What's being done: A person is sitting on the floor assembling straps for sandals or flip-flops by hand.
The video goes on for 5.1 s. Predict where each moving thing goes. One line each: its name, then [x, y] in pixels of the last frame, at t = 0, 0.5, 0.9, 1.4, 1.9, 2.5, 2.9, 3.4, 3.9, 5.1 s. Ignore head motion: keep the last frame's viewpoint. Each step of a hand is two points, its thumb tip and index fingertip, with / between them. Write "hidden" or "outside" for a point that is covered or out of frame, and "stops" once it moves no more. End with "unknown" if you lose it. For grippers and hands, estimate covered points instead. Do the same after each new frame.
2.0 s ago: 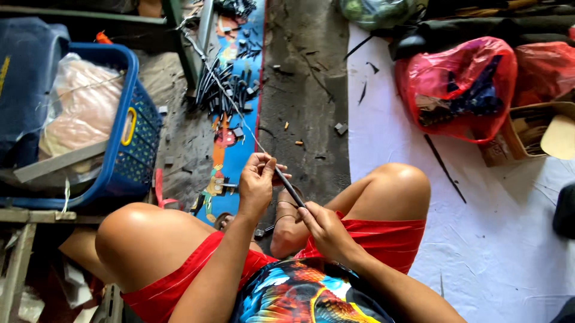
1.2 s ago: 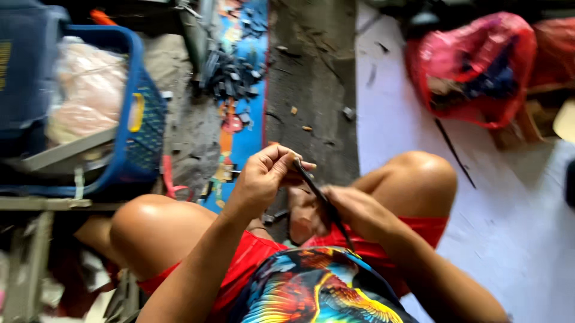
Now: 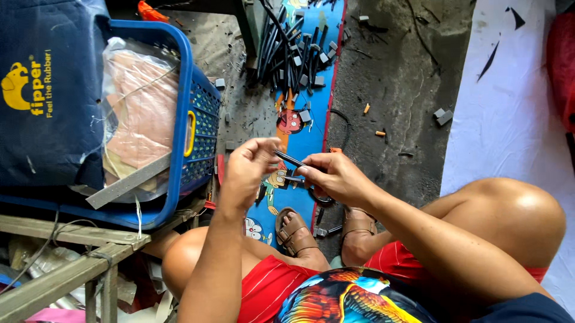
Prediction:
black rubber sandal strap: [295, 162] [269, 169] [290, 154] [280, 161] [268, 180] [256, 179] [239, 182] [235, 184] [238, 169] [293, 138]
black-handled scissors: [304, 182] [304, 182] [304, 182] [304, 182] [304, 182] [307, 183] [291, 163] [283, 181] [281, 178] [315, 206]
left hand: [275, 142]/[280, 145] [232, 136]/[235, 137] [303, 162]/[302, 153] [259, 141]/[262, 133] [261, 141]/[267, 130] [251, 136]/[266, 136] [247, 140]/[254, 139] [244, 147]/[254, 156] [243, 147]/[254, 158] [286, 153]/[214, 129]
right hand: [301, 171]/[296, 174] [307, 194]/[306, 207] [314, 192]/[305, 178] [311, 191]/[310, 177] [313, 177]/[312, 171] [325, 193]/[325, 181] [281, 185]/[290, 178] [273, 196]/[280, 175] [273, 187]/[288, 184] [320, 158]/[318, 150]

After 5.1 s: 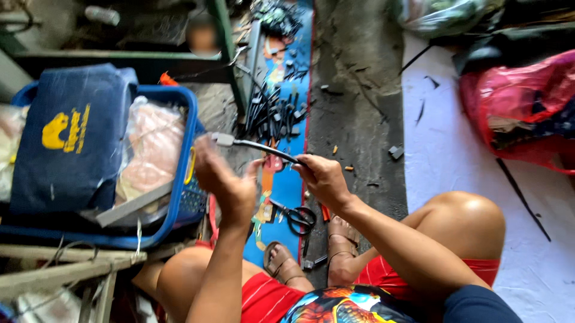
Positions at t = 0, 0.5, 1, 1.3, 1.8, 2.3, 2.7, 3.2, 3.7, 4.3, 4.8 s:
black rubber sandal strap: [272, 152] [280, 160] [268, 163] [262, 165] [272, 158] [283, 159] [224, 158] [244, 171] [251, 171] [258, 181] [252, 189]
left hand: [267, 160]/[216, 139] [277, 152]/[286, 154] [195, 147]/[209, 146] [248, 147]/[262, 148] [256, 143]/[267, 140] [266, 142]/[277, 140] [212, 142]/[227, 143] [214, 143]/[227, 140] [225, 145]/[237, 140] [242, 145]/[255, 140] [244, 150]/[261, 154]
right hand: [293, 166]/[291, 160] [288, 174]/[287, 187] [315, 230]/[309, 224] [286, 203]/[292, 181] [293, 181]/[294, 188] [292, 172]/[288, 178] [279, 224]/[290, 230] [269, 198]/[274, 190] [279, 199]/[286, 212] [273, 225]/[281, 229] [300, 211]/[305, 202]

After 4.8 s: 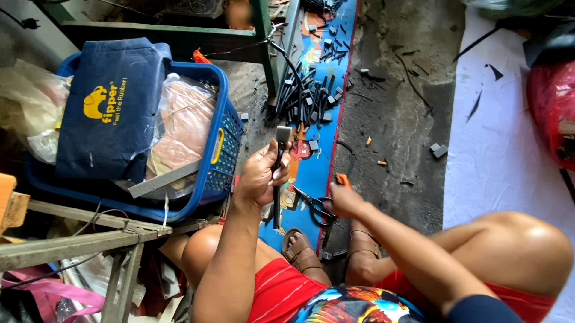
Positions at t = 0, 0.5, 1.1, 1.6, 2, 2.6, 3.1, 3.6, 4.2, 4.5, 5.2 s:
black rubber sandal strap: [278, 181] [275, 173] [269, 152] [253, 153] [256, 155] [249, 151] [256, 161] [277, 165] [294, 164] [287, 160] [302, 126]
black-handled scissors: [314, 204] [314, 197] [314, 206] [294, 177] [290, 176] [300, 189] [314, 210] stops
left hand: [273, 140]/[291, 145] [274, 142]/[283, 137] [281, 149]/[281, 139] [268, 143]/[267, 136] [270, 149]/[270, 141] [263, 151]/[258, 136] [283, 159]/[280, 146] [292, 164]/[292, 160] [306, 168]/[309, 160] [291, 157]/[293, 145] [300, 132]/[282, 106]
right hand: [325, 205]/[331, 196] [327, 218]/[329, 208] [325, 221]/[330, 213] [287, 185]/[289, 182] [278, 183]/[290, 181] [305, 206]/[314, 199] [287, 157]/[286, 149] [297, 160]/[296, 158] [312, 159]/[312, 156] [302, 162]/[297, 151] [312, 121]/[316, 122]

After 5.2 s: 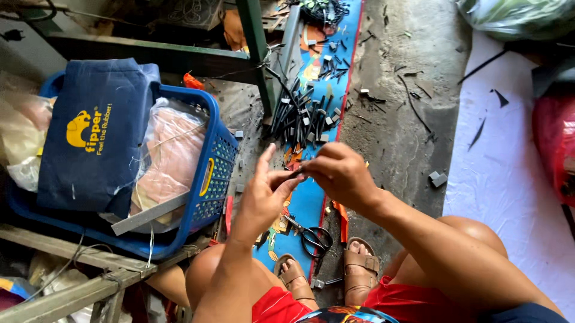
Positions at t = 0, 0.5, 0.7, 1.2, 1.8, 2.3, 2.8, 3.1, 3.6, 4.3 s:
black rubber sandal strap: [295, 173] [268, 165] [262, 174] [220, 192] [202, 185] [234, 184] [239, 168] [243, 176] [246, 181] [220, 186]
left hand: [291, 180]/[274, 148] [236, 155]/[235, 150] [230, 156]/[237, 152] [181, 163]/[186, 166] [169, 167]/[188, 165] [207, 166]/[220, 157] [257, 171]/[258, 168] [228, 164]/[230, 157] [202, 165]/[208, 157] [176, 159]/[181, 162]
right hand: [305, 168]/[309, 169] [302, 185]/[299, 171] [294, 197]/[292, 196] [284, 239]/[290, 242] [267, 288]/[276, 290] [269, 212]/[269, 216] [278, 196]/[277, 202] [281, 200]/[287, 204] [282, 201]/[280, 202] [281, 228]/[281, 230]

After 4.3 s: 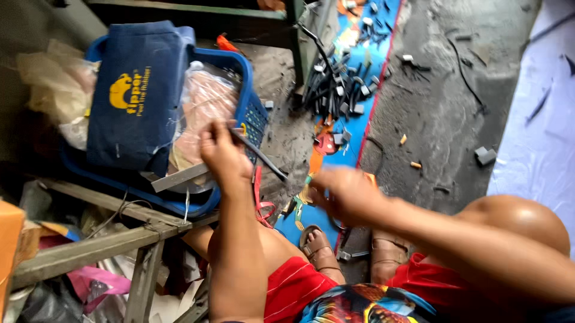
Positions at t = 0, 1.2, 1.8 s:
black rubber sandal strap: [256, 152] [252, 152] [278, 156]
left hand: [217, 120]/[221, 123] [208, 121]/[214, 126] [234, 125]/[238, 130]
right hand: [317, 195]/[316, 198] [319, 217]/[323, 213] [319, 184]/[320, 193]

